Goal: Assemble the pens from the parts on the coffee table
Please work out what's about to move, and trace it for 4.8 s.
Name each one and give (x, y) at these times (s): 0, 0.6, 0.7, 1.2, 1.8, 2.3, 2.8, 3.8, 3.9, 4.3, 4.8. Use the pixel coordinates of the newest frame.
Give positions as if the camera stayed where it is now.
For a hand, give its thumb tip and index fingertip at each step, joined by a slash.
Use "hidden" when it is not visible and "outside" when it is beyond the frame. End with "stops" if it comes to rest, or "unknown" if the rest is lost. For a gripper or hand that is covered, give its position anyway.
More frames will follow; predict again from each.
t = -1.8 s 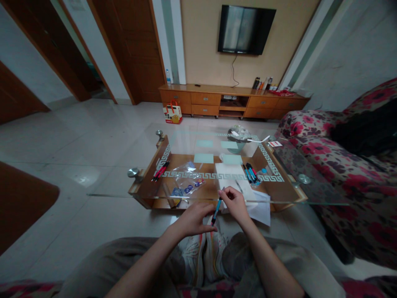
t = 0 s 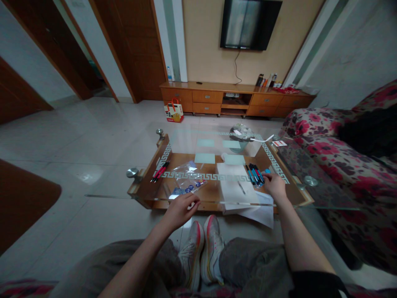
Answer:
blue and black pen: (267, 175) (273, 177) (270, 178) (255, 179) (249, 175) stops
red pen body: (161, 172) (161, 172) (163, 169) (162, 169) (206, 187) (209, 192) (208, 192) (205, 195) (204, 196) (203, 199) (201, 199)
left hand: (198, 204)/(200, 206) (171, 181)/(171, 180) (165, 179)/(167, 177) (162, 177)/(163, 173) (197, 192)/(200, 190) (199, 194)/(200, 189) (199, 193)/(200, 191) (197, 194)/(199, 194) (198, 196)/(202, 195) (200, 203)/(209, 197) (200, 203)/(208, 196)
right hand: (265, 177)/(262, 175) (270, 178)/(269, 176) (268, 179)/(266, 176) (252, 179)/(249, 176) (227, 185)/(221, 188) (224, 187)/(224, 199) (223, 188)/(221, 198) (220, 192)/(217, 191) (219, 192)/(217, 193) (212, 199)/(210, 201) (213, 197)/(210, 197)

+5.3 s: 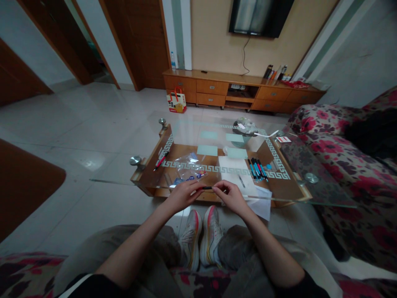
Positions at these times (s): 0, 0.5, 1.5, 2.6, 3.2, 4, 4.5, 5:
small pen tip cone: hidden (217, 184) (232, 178) hidden (233, 179) stops
right hand: (214, 188)/(214, 190) (220, 183)/(219, 183) (235, 181)/(232, 177) (227, 177)/(225, 173) (216, 188)/(216, 193) (216, 188)/(215, 191) (217, 188)/(216, 189) (219, 186)/(218, 183)

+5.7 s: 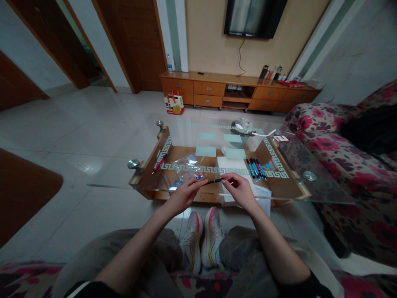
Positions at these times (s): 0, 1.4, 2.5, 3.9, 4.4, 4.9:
red pen body: (203, 184) (202, 184) (202, 191) (206, 192) stops
short black pen grip sleeve: (218, 180) (237, 177) hidden (236, 178) stops
black pen front barrel: (210, 182) (209, 182) (212, 191) (214, 192) stops
left hand: (199, 190)/(208, 181) (198, 190)/(206, 181) (201, 193)/(207, 191) (203, 196)/(207, 192) (203, 196)/(207, 192) (202, 195)/(204, 195)
right hand: (224, 181)/(222, 177) (241, 178)/(239, 176) (230, 179)/(227, 177) (214, 191)/(216, 200) (213, 191)/(215, 201) (213, 193)/(213, 199)

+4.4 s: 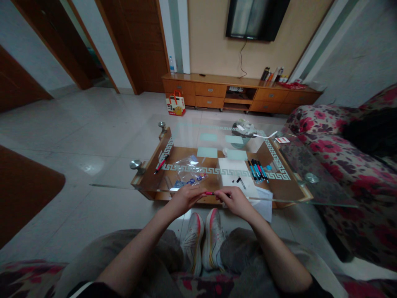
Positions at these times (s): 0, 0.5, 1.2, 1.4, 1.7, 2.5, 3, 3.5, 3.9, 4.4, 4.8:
red pen body: (208, 194) (207, 194) (205, 194) (205, 195) (206, 194) (205, 192) (205, 192) (205, 190) (204, 189) (200, 191) (199, 193)
black pen front barrel: (216, 194) (216, 194) (216, 194) (215, 195) (214, 193) (215, 191) (213, 191) (214, 188) (218, 185) (227, 179) (242, 178)
right hand: (216, 192)/(218, 202) (215, 194)/(215, 200) (214, 193)/(215, 198) (216, 191)/(217, 203) (216, 192)/(219, 200) (216, 195)/(218, 190) (219, 189)/(219, 191) (220, 188)/(220, 187) (225, 183)/(224, 182) (234, 178)/(233, 177) (245, 180)/(247, 178)

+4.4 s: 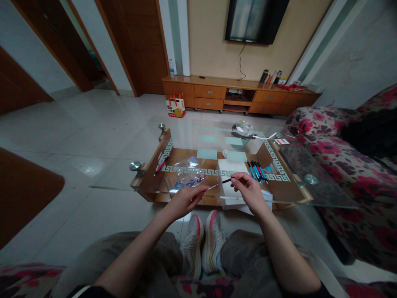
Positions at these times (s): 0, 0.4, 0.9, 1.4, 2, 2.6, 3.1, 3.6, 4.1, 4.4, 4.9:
black pen front barrel: (226, 180) (242, 180) stops
right hand: (233, 179)/(232, 178) (245, 181)/(246, 180) (252, 183)/(251, 182) (251, 181)/(249, 180) (248, 182)/(245, 177) (248, 182)/(244, 180) (245, 183)/(242, 179) (244, 184)/(243, 177) (226, 187)/(225, 187) (220, 192)/(221, 194) (220, 193)/(221, 196)

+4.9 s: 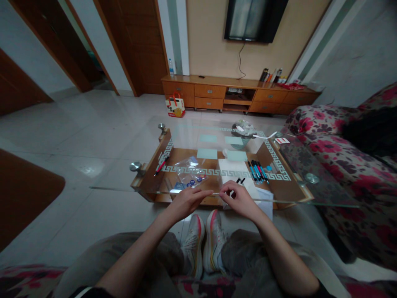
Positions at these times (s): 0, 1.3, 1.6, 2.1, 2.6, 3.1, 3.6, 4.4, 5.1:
thin white ink refill: (216, 194) (216, 191) (216, 191) (216, 191) (216, 191) (215, 191) (216, 193) (219, 194) (222, 187)
right hand: (221, 193)/(222, 196) (234, 187)/(234, 189) (236, 190)/(235, 190) (236, 189)/(235, 189) (236, 189)/(233, 189) (232, 187)/(229, 187) (220, 192)/(220, 197) (229, 195)/(228, 198) (235, 196)/(234, 199)

